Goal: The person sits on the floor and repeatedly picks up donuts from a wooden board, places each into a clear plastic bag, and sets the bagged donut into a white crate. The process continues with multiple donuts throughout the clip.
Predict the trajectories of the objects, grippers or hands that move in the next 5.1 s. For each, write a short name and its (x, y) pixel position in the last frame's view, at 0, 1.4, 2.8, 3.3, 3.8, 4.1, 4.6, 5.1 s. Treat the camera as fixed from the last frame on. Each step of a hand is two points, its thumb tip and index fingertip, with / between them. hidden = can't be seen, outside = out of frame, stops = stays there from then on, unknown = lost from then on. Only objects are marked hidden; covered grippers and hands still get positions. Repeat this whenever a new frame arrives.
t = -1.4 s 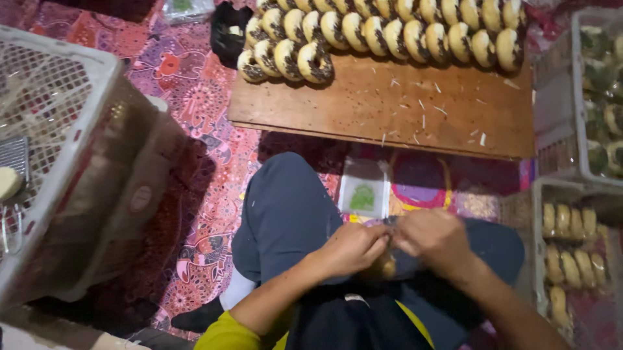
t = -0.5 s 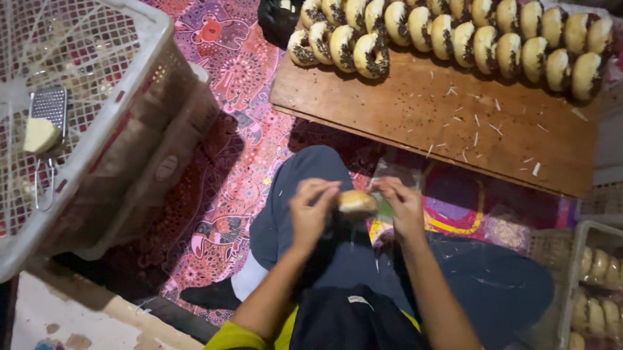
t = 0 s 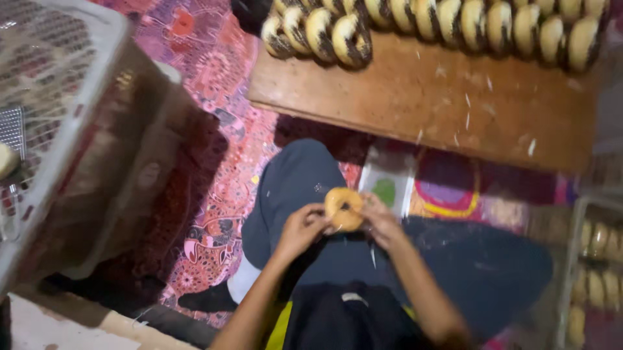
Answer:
donut in clear plastic bag: (344, 209) (449, 180) stops
chocolate sprinkle donut: (351, 41) (351, 41) (414, 175) (396, 173) (407, 251) (402, 278) (388, 272) (395, 280)
clear plastic bag with green logo: hidden (299, 146) (387, 164) (395, 173) (410, 254) (407, 281) (393, 274) (399, 275)
left hand: (328, 221)/(328, 211) (273, 143)/(287, 132) (368, 157)/(386, 144) (395, 175)/(406, 168) (397, 221)/(405, 220) (392, 264)/(401, 256) (391, 242)/(395, 240) (386, 247)/(394, 248)
right hand: (360, 211)/(361, 199) (354, 96)/(373, 57) (402, 202)/(496, 154) (436, 221)/(483, 193) (432, 241)/(430, 224) (488, 224)/(493, 222) (434, 265)/(436, 241) (417, 269)/(421, 247)

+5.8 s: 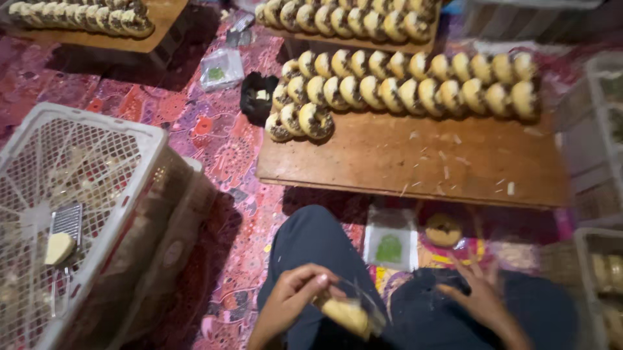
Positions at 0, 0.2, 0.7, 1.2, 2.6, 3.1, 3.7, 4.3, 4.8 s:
chocolate sprinkle donut: (347, 317) (370, 345) (377, 336) (354, 301) (423, 241) (445, 234) stops
chocolate sprinkle donut: (314, 122) (314, 122) (314, 122) (314, 122) (314, 122) (314, 122) (314, 122) (327, 135) (363, 164)
clear plastic bag with green logo: (351, 312) (372, 340) (376, 336) (355, 303) (420, 242) (446, 235) stops
clear plastic bag with green logo: hidden hidden hidden hidden (384, 251) (387, 259) (359, 227) (275, 237) (297, 210)
left hand: (328, 280)/(339, 285) (377, 328)/(376, 326) (394, 327)/(404, 325) (337, 277)/(344, 267) (369, 276)/(363, 249) (369, 256)/(366, 234) (341, 228)/(342, 224) (255, 232)/(266, 222) (272, 209)/(291, 197)
right hand: (440, 286)/(443, 257) (418, 279)/(399, 260) outside/(388, 305) (381, 292)/(369, 278) (432, 253)/(442, 248) (373, 238)/(376, 230) (357, 276)/(354, 242) (321, 154)/(348, 117) (355, 186)/(397, 147)

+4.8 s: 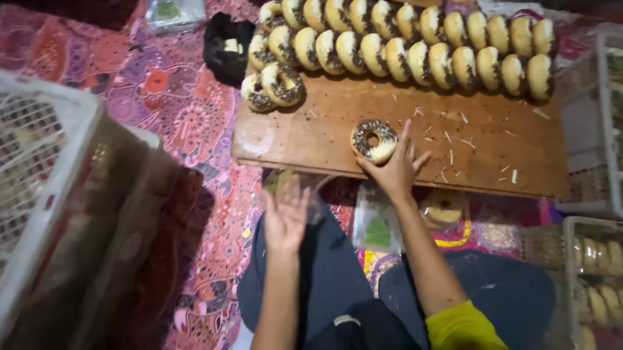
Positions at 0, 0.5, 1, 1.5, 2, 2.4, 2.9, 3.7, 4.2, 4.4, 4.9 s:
donut in clear plastic bag: (439, 227) (439, 227) (439, 227) (439, 227) (439, 227) (439, 227) (439, 227) (439, 227) (439, 227) (439, 227) (448, 237)
chocolate sprinkle donut: (374, 141) (387, 230) (381, 218) (408, 304) (391, 327) outside outside outside (324, 267) (304, 257) (362, 265)
clear plastic bag with green logo: (292, 192) (370, 214) (383, 219) (411, 306) (397, 330) outside outside outside (325, 269) (304, 257) (362, 265)
left hand: (262, 191)/(284, 174) (347, 212)/(362, 197) (383, 222)/(392, 215) (391, 271)/(398, 273) (383, 311)/(394, 303) (408, 348)/(412, 335) (413, 329)/(416, 313) (403, 324)/(424, 312) (302, 276)/(303, 273) (286, 281)/(286, 280) (340, 282)/(336, 265)
right hand: (359, 163)/(415, 121) (383, 260)/(465, 218) (431, 268)/(468, 240) (434, 291)/(429, 273) (492, 277)/(490, 270) (428, 333)/(435, 323) (425, 329)/(430, 317) outside/(399, 334) (353, 259)/(345, 255) (334, 260)/(331, 257) (377, 263)/(373, 245)

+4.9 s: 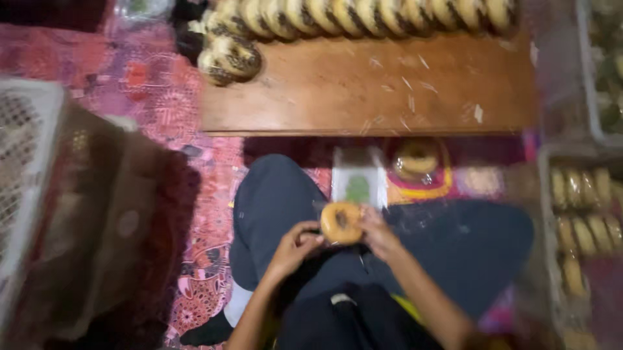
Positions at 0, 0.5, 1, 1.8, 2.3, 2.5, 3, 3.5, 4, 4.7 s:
donut in clear plastic bag: (429, 193) (447, 198) (467, 204) hidden hidden hidden hidden hidden hidden hidden
chocolate sprinkle donut: (417, 158) (436, 185) (458, 215) hidden hidden hidden hidden hidden hidden hidden
chocolate sprinkle donut: (342, 223) (435, 180) (444, 232) outside outside outside hidden hidden hidden hidden
clear plastic bag with green logo: (417, 159) (436, 186) (458, 215) hidden hidden hidden hidden hidden hidden hidden
clear plastic bag with green logo: (342, 223) (435, 180) (444, 232) outside outside outside hidden hidden hidden hidden
left hand: (318, 238)/(316, 224) (419, 179)/(405, 175) (434, 241)/(432, 213) (378, 267)/(384, 248) (363, 261)/(368, 243) (356, 250)/(359, 234) (364, 211)/(362, 190) (357, 203)/(356, 184) (354, 205)/(353, 190) (350, 210)/(352, 195)
right hand: (355, 219)/(353, 204) (440, 176)/(445, 174) (458, 240)/(464, 208) outside (563, 294)/(599, 295) (563, 298)/(589, 294) (479, 231)/(488, 224) (369, 198)/(375, 192) (364, 204)/(374, 187) (348, 202)/(350, 193)

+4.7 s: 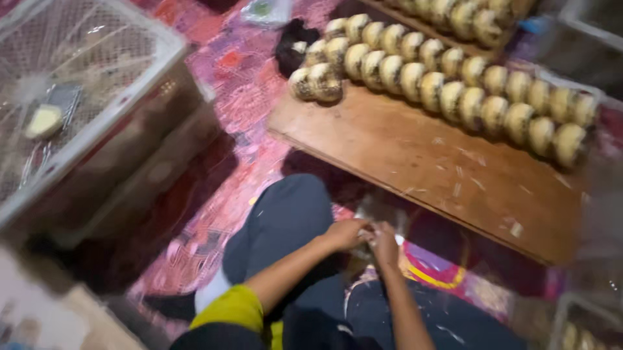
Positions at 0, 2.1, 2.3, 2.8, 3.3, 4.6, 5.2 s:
left hand: (366, 238)/(373, 225) (114, 224)/(103, 221) (209, 234)/(202, 226) (315, 266)/(316, 242) (307, 237)/(309, 229) (323, 221)/(327, 216) (362, 223)/(367, 217)
right hand: (366, 230)/(371, 224) (371, 258)/(375, 252) (313, 248)/(315, 239) (344, 272)/(350, 270) (402, 213)/(414, 215) (435, 287)/(428, 279) (412, 267)/(413, 263)

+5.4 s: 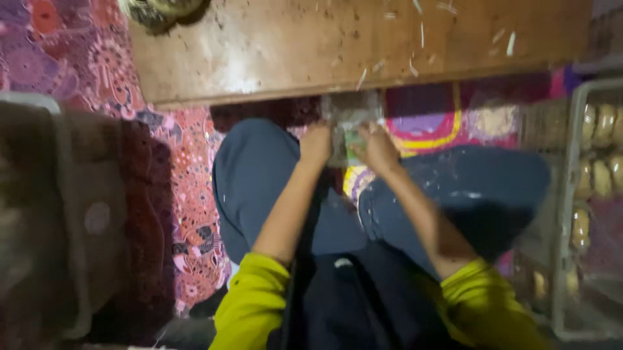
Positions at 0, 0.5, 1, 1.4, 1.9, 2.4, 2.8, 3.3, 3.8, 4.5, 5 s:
chocolate sprinkle donut: (175, 7) (175, 7) (175, 7) (175, 7) (175, 7) (175, 7) outside (300, 23) (361, 161) (398, 189) (364, 163)
clear plastic bag with green logo: (351, 139) (348, 139) (359, 185) (359, 238) (336, 238) (207, 187) (193, 174) (207, 140) (302, 140) (376, 175) (365, 169)
left hand: (326, 137)/(333, 127) (334, 136)/(336, 132) (346, 168)/(348, 158) (352, 188)/(353, 185) (345, 172)/(363, 168) (188, 176)/(198, 158) (180, 177)/(190, 159) (189, 152)/(203, 131) (285, 125)/(302, 104) (358, 166)/(374, 146) (353, 168)/(371, 154)
right hand: (353, 149)/(357, 132) (349, 142)/(355, 134) (365, 167)/(377, 148) (379, 195)/(377, 194) (366, 238)/(347, 221) (241, 138)/(236, 102) (175, 12)/outside (296, 70)/outside (359, 188)/(450, 132) (390, 226)/(488, 171) (400, 219)/(438, 196)

